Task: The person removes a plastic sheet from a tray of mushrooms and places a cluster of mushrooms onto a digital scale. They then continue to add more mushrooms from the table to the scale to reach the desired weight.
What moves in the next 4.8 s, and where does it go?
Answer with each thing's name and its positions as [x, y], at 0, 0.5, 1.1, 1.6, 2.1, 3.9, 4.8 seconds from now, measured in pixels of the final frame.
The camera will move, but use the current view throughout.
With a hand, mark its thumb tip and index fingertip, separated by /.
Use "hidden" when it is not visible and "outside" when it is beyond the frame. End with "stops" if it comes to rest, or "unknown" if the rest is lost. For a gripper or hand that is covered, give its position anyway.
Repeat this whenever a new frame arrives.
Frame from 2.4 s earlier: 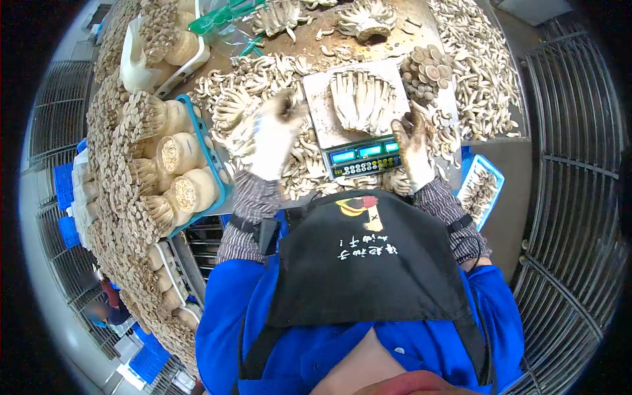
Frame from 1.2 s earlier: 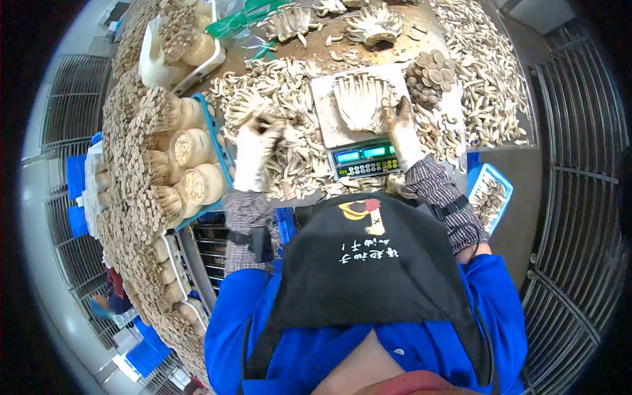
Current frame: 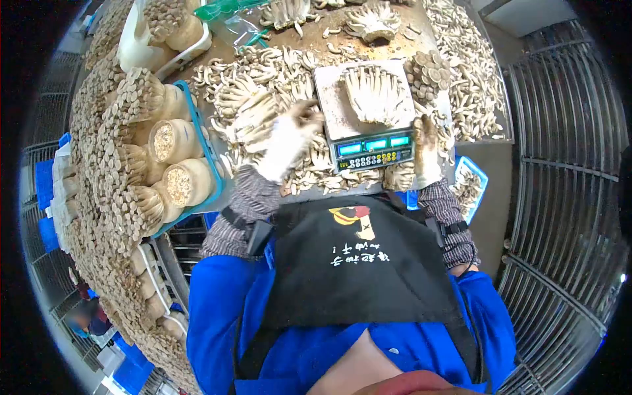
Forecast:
pale long-stemmed mushroom cluster: [373, 95] [369, 76] outside outside outside stops
large brown-capped mushroom cluster: [131, 209] [131, 209] [131, 209] [131, 209] [131, 209] [176, 185] [373, 92]
left hand: [317, 115]/[312, 101] [370, 86]/[343, 65] [265, 138]/[251, 123] [237, 204]/[227, 204] [175, 224]/[165, 227] [183, 211]/[163, 180] [372, 108]/[359, 63]
right hand: [417, 123]/[421, 116] [382, 87]/[380, 83] outside outside [186, 118]/[175, 94] [225, 155]/[208, 146] [380, 103]/[398, 64]

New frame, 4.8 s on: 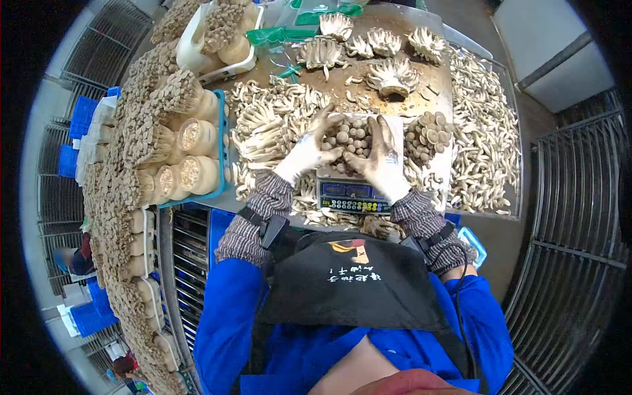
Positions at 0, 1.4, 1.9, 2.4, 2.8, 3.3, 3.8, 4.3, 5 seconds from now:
large brown-capped mushroom cluster: [348, 141] [345, 139] [326, 134] [356, 145] [353, 146] [353, 146] [357, 145] [384, 148] [378, 137]
small mushroom cluster piece: hidden hidden [386, 152] [420, 189] [409, 216] [409, 216] hidden hidden hidden
left hand: [343, 154]/[342, 114] [338, 140]/[339, 131] [308, 123]/[315, 117] [352, 114]/[363, 113] [303, 129]/[307, 121] [292, 156]/[295, 148] [332, 165]/[336, 151] [348, 165]/[349, 141] [348, 167]/[353, 146]
right hand: [351, 151]/[377, 118] [353, 146]/[366, 128] [394, 154]/[419, 138] [438, 197]/[436, 184] [424, 206]/[427, 191] [429, 190]/[437, 182] [375, 149]/[392, 138] [360, 150]/[367, 127] [354, 153]/[361, 135]

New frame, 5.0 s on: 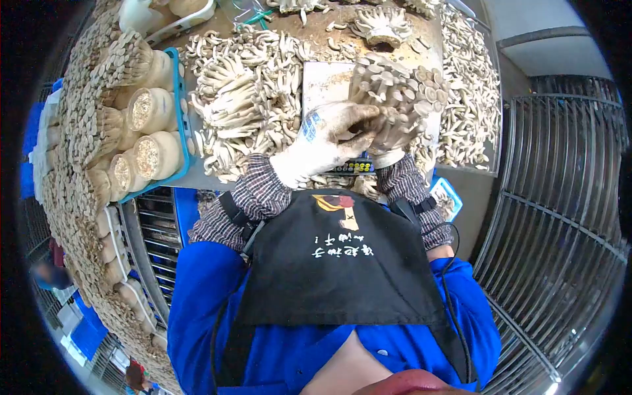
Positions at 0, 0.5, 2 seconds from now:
large brown-capped mushroom cluster: [393, 99] [374, 100] [371, 103]
left hand: [367, 138]/[375, 113] [362, 118]/[354, 90] [304, 120]/[305, 116]
right hand: [352, 112]/[364, 93] [366, 111]/[374, 89] [355, 109]/[404, 93]

